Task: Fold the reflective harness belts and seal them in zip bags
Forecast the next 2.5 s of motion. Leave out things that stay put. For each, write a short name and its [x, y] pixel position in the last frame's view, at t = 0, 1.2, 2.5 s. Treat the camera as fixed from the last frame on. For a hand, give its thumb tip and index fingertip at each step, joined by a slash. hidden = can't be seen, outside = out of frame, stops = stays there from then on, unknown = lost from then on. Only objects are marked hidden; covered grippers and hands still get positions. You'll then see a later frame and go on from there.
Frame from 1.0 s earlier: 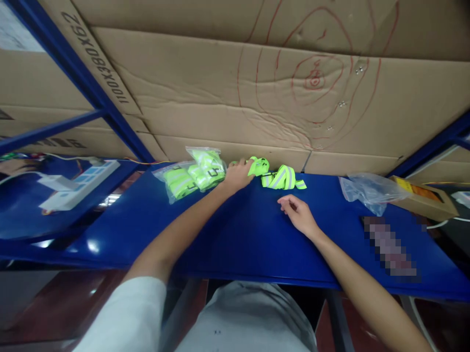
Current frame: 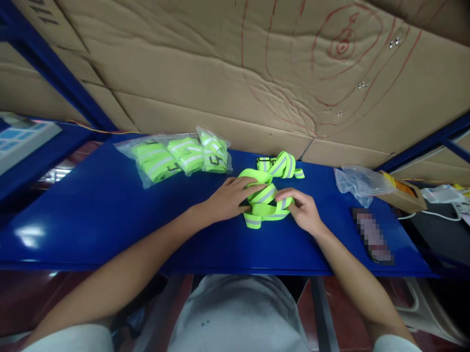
neon yellow reflective harness belt: [262, 199] [270, 206] [271, 216]
left hand: [249, 204]/[266, 186] [261, 200]/[268, 187] [258, 211]/[268, 207]
right hand: [288, 204]/[278, 200] [274, 204]/[272, 203] [280, 216]/[280, 204]

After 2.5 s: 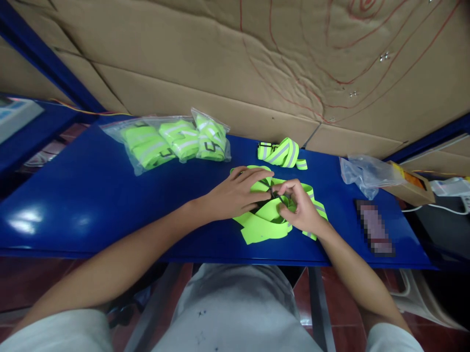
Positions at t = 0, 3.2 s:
neon yellow reflective harness belt: [270, 207] [256, 155]
right hand: [280, 207]/[281, 195] [432, 169]/[434, 171]

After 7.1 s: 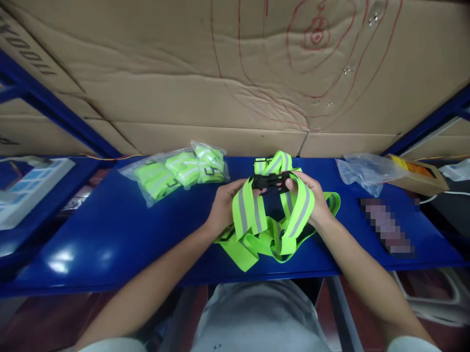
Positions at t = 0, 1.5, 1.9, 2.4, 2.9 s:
neon yellow reflective harness belt: [270, 217] [266, 222] [295, 215] [314, 190] [275, 148]
left hand: [263, 193]/[260, 186] [230, 196]/[243, 171] [278, 190]/[287, 144] unknown
right hand: [286, 182]/[282, 175] [280, 192]/[274, 182] [332, 171]/[322, 143] unknown

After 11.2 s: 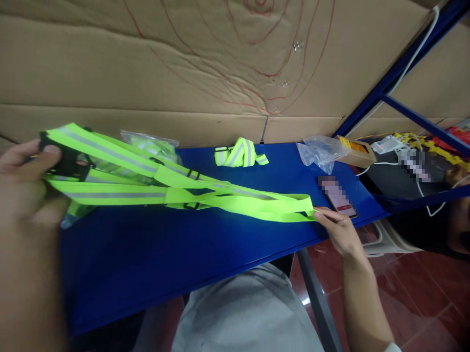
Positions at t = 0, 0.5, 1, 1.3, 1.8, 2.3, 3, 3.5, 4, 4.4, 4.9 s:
neon yellow reflective harness belt: [184, 188] [186, 195] [173, 197] [185, 201] [152, 203] [174, 197] [179, 196] [229, 239] [259, 226] [257, 228] [240, 216]
right hand: [314, 215]/[311, 208] [325, 221]/[324, 220] [283, 245]/[280, 230] [312, 229]/[310, 221] [277, 219]/[288, 149] [144, 167]/[133, 145] [151, 236]/[147, 202] [180, 223]/[180, 229] [239, 237]/[234, 220] [235, 251]/[223, 220] [266, 220]/[255, 194]

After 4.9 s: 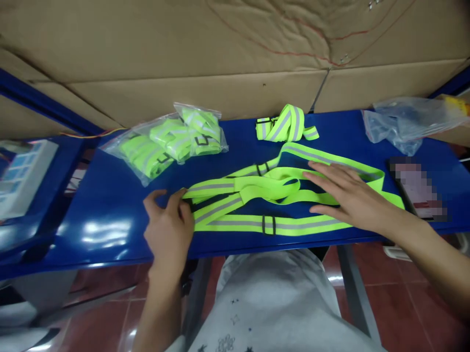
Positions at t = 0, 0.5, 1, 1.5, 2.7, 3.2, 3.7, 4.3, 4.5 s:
neon yellow reflective harness belt: [283, 196] [275, 193] [278, 202] [274, 199] [276, 204] [277, 206] [279, 205] [278, 197] [277, 198]
left hand: [185, 203]/[187, 190] [212, 207]/[212, 185] [217, 208]/[212, 188] [217, 208]/[223, 185] [224, 211]/[226, 188] [242, 225]/[239, 192] [246, 239]/[241, 195] [244, 230]/[244, 198] [237, 221]/[244, 199]
right hand: [313, 205]/[302, 173] [315, 180]/[313, 155] [351, 198]/[348, 194] [283, 197]/[279, 175] [274, 190]/[269, 179] [278, 215]/[269, 205] [279, 250]/[267, 228] [295, 218]/[277, 208] [261, 233]/[257, 207]

